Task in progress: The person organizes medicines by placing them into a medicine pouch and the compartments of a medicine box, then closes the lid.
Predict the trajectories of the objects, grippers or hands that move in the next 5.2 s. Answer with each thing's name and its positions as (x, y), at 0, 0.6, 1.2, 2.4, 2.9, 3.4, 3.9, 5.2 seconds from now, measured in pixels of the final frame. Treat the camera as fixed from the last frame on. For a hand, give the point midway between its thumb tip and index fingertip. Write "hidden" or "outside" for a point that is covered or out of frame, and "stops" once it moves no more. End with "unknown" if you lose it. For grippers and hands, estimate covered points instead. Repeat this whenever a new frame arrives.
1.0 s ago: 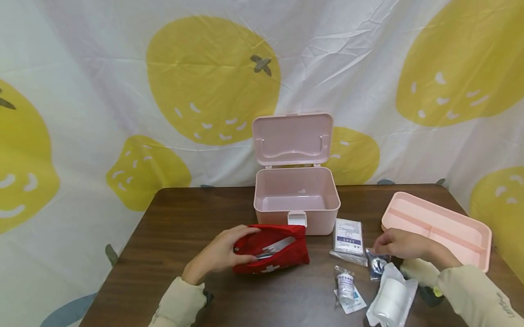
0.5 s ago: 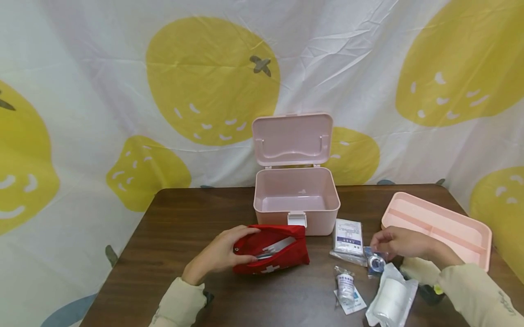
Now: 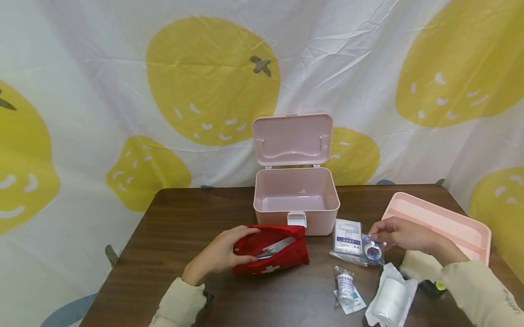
tape roll in blue-tinted wrapper: (373, 250) (351, 232) (309, 222) (264, 241) (259, 252) (256, 253) stops
right hand: (367, 236) (351, 219) (314, 210) (267, 234) (263, 242) (259, 243) (260, 242) (315, 235)

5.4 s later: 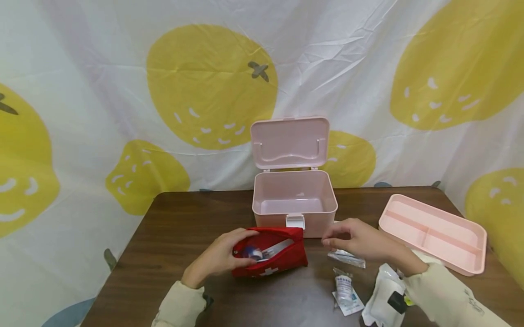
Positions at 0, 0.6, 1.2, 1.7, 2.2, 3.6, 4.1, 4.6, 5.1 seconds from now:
small wrapped bandage roll: (343, 288) (343, 288) (344, 290) (343, 288) (343, 288) (334, 262) (311, 243) (286, 237) (276, 237)
right hand: (323, 240) (335, 259) (333, 270) (335, 269) (338, 267) (332, 241) (315, 225) (291, 221) (280, 221)

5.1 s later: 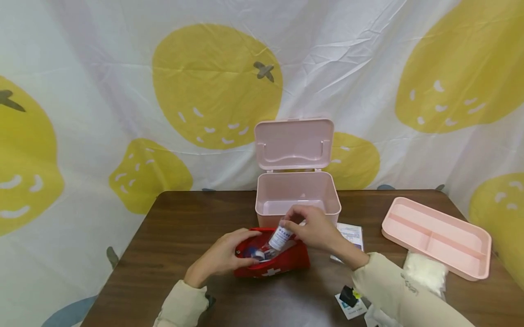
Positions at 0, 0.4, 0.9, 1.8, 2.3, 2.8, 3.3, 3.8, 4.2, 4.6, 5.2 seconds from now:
small wrapped bandage roll: (280, 238) (273, 242) (268, 249) (267, 252) (267, 254) (267, 254) (275, 256) stops
right hand: (284, 222) (278, 226) (276, 234) (273, 247) (271, 260) (272, 258) (290, 246) (325, 244) (338, 258) (340, 278) (347, 294)

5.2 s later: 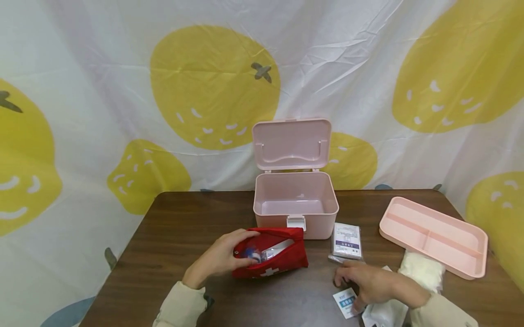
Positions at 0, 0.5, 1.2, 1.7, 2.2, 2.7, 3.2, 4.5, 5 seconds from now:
red first aid pouch: (271, 253) (271, 253) (271, 253) (271, 253) (274, 254) (282, 258) (284, 259) (287, 258) (288, 258)
white and teal wipe packet: (347, 302) (347, 302) (345, 300) (334, 287) (317, 259) (294, 244) (287, 255) (288, 260) hidden
left hand: (262, 243) (262, 244) (262, 244) (262, 244) (265, 245) (274, 248) (282, 248) (284, 247) (279, 247)
right hand: (344, 294) (347, 294) (341, 288) (335, 275) (323, 250) (301, 237) (295, 243) (298, 251) (297, 252)

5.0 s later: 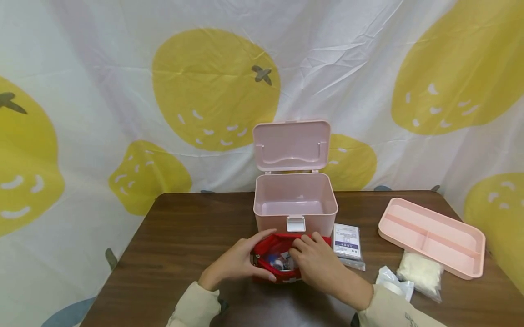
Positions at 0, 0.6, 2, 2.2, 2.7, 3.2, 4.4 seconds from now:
left hand: (279, 248) (271, 253) (267, 252) stops
right hand: (297, 252) (287, 249) (262, 260) (264, 260) (266, 259) (265, 256) (286, 251)

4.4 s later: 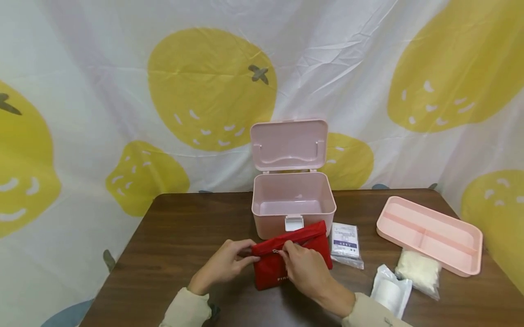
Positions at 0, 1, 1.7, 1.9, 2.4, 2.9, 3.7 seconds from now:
red first aid pouch: (291, 256) (287, 257) (284, 258) (285, 258) (283, 258) (287, 247) (290, 201)
left hand: (264, 253) (260, 250) (254, 248) (256, 248) (256, 246) (256, 234) (259, 186)
right hand: (284, 251) (308, 241) (325, 237) (326, 238) (318, 239) (322, 229) (328, 189)

